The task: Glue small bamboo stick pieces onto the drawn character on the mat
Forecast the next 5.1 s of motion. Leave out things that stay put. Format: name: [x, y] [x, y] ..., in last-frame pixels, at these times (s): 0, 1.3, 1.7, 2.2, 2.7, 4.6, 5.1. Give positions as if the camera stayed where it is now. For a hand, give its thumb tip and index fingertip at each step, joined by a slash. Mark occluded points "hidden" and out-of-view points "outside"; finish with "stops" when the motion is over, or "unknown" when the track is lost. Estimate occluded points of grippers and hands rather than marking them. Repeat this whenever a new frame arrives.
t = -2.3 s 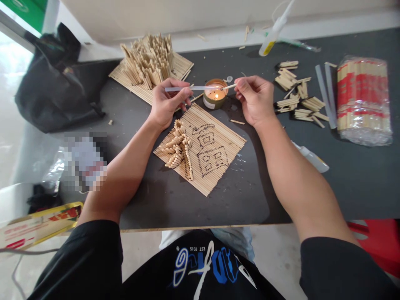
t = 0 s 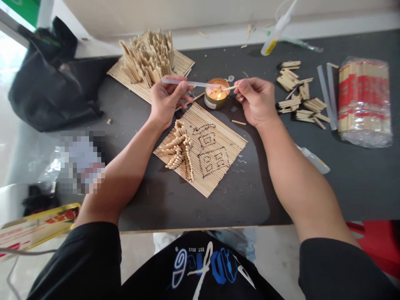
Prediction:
short bamboo stick piece: [230, 88] [237, 83] [235, 83] [190, 139] [176, 154] hidden hidden
left hand: [186, 80]/[183, 82] [184, 78]/[183, 79] [184, 78]/[182, 81] [183, 77]/[182, 80] [184, 77]/[183, 81] [189, 88]/[188, 92] [181, 85]/[188, 89]
right hand: [240, 82]/[238, 86] [250, 74]/[239, 78] [247, 74]/[231, 81] [159, 146]/[158, 125] [184, 146]/[180, 152] [189, 150]/[189, 157] unknown

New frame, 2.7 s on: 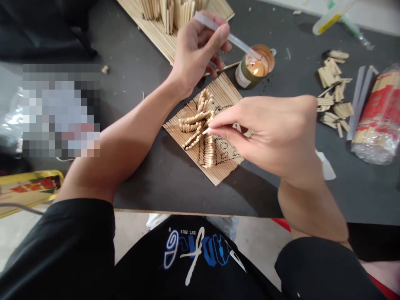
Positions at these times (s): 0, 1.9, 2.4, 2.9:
left hand: [229, 24]/[223, 31] [222, 48]/[223, 52] [213, 41]/[220, 50] [216, 47]/[216, 51]
right hand: [221, 123]/[212, 130] [215, 130]/[212, 138] unknown

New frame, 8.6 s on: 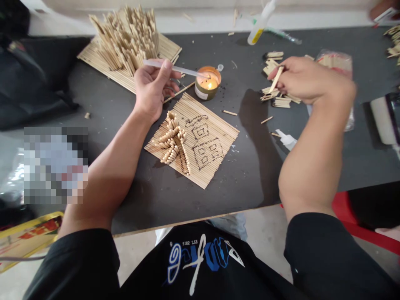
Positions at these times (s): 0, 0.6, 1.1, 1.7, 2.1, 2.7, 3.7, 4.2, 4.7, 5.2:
translucent hot glue stick: [177, 69] [177, 69] [177, 69] [178, 68] [176, 68] [174, 62] outside [188, 18] [185, 17] [191, 19]
short bamboo stick piece: hidden [249, 90] [248, 91] [248, 93] hidden hidden [217, 59] [209, 61] [203, 64] [206, 70]
left hand: [157, 58]/[169, 67] [158, 57]/[170, 68] [165, 59]/[168, 67] [173, 59]/[170, 68] [170, 58]/[169, 67] [166, 52]/[162, 63] [193, 37]/[187, 34] [209, 57]/[202, 76] [207, 62]/[201, 79] [210, 65]/[198, 82]

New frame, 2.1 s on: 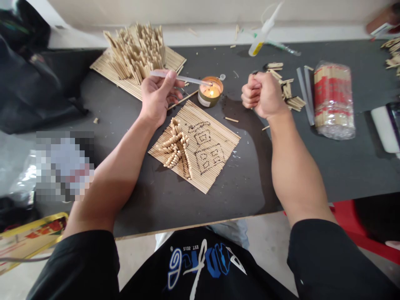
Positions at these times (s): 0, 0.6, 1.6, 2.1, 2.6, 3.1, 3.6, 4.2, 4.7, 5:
translucent hot glue stick: [181, 78] [179, 72] [192, 13] [193, 38] [191, 38] [197, 39] [194, 35] [194, 25] [200, 33] [199, 32]
short bamboo stick piece: hidden hidden [219, 72] [212, 74] [207, 76] [209, 82] [206, 86] [208, 81] [209, 80] [208, 77]
left hand: [175, 70]/[174, 77] [172, 64]/[169, 74] [198, 53]/[193, 51] [212, 71]/[206, 88] [211, 75]/[204, 90] [213, 77]/[202, 92] [207, 87]/[194, 97] [211, 80]/[196, 91] [209, 81]/[209, 89] [204, 81]/[204, 86]
right hand: [247, 81]/[258, 87] [253, 75]/[255, 84] [217, 79]/[227, 84] [207, 79]/[214, 93] [205, 85]/[211, 97] [206, 87]/[206, 106] [204, 95]/[201, 106] [208, 80]/[207, 107] [205, 83]/[208, 105] [206, 82]/[210, 95]

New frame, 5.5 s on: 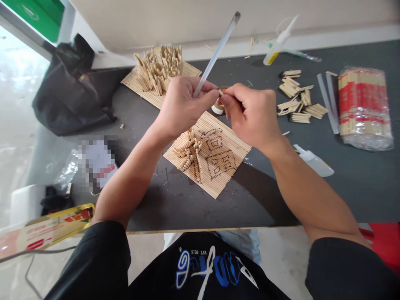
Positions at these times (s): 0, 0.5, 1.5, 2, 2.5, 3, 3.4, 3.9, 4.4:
translucent hot glue stick: [217, 53] [219, 59] [217, 50] [232, 71] [198, 69] [188, 82] [208, 95] [204, 97] [202, 101]
short bamboo stick piece: [221, 93] [220, 96] [221, 94] [219, 100] [233, 91] [254, 80] [249, 85] stops
left hand: [221, 93]/[217, 96] [215, 100]/[216, 104] [215, 96]/[217, 104] [216, 100]/[213, 107] [186, 97]/[186, 97] [190, 96]/[181, 105] [199, 101]/[204, 100] [200, 103]/[198, 102] [201, 102]/[198, 102]
right hand: [221, 97]/[219, 108] [219, 95]/[221, 115] [220, 94]/[222, 111] [219, 98]/[226, 110] [232, 93]/[233, 106] [246, 77]/[253, 81] [252, 83]/[247, 83] [256, 78]/[245, 87] [256, 77]/[245, 89]

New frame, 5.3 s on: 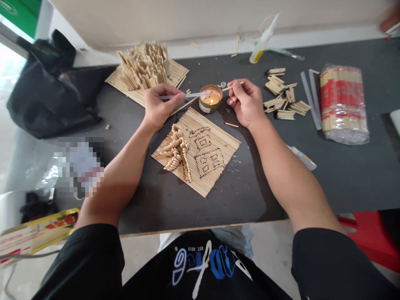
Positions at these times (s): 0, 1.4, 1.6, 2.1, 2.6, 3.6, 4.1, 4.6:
translucent hot glue stick: [186, 95] [186, 95] [185, 96] [185, 96] [185, 96] [186, 96] [187, 97] [194, 99]
left hand: [186, 94]/[181, 97] [184, 91]/[183, 95] [184, 92]/[183, 95] [183, 91]/[183, 95] [185, 91]/[183, 95] [186, 93]/[184, 95] [190, 99]/[183, 98] [193, 101]/[184, 105]

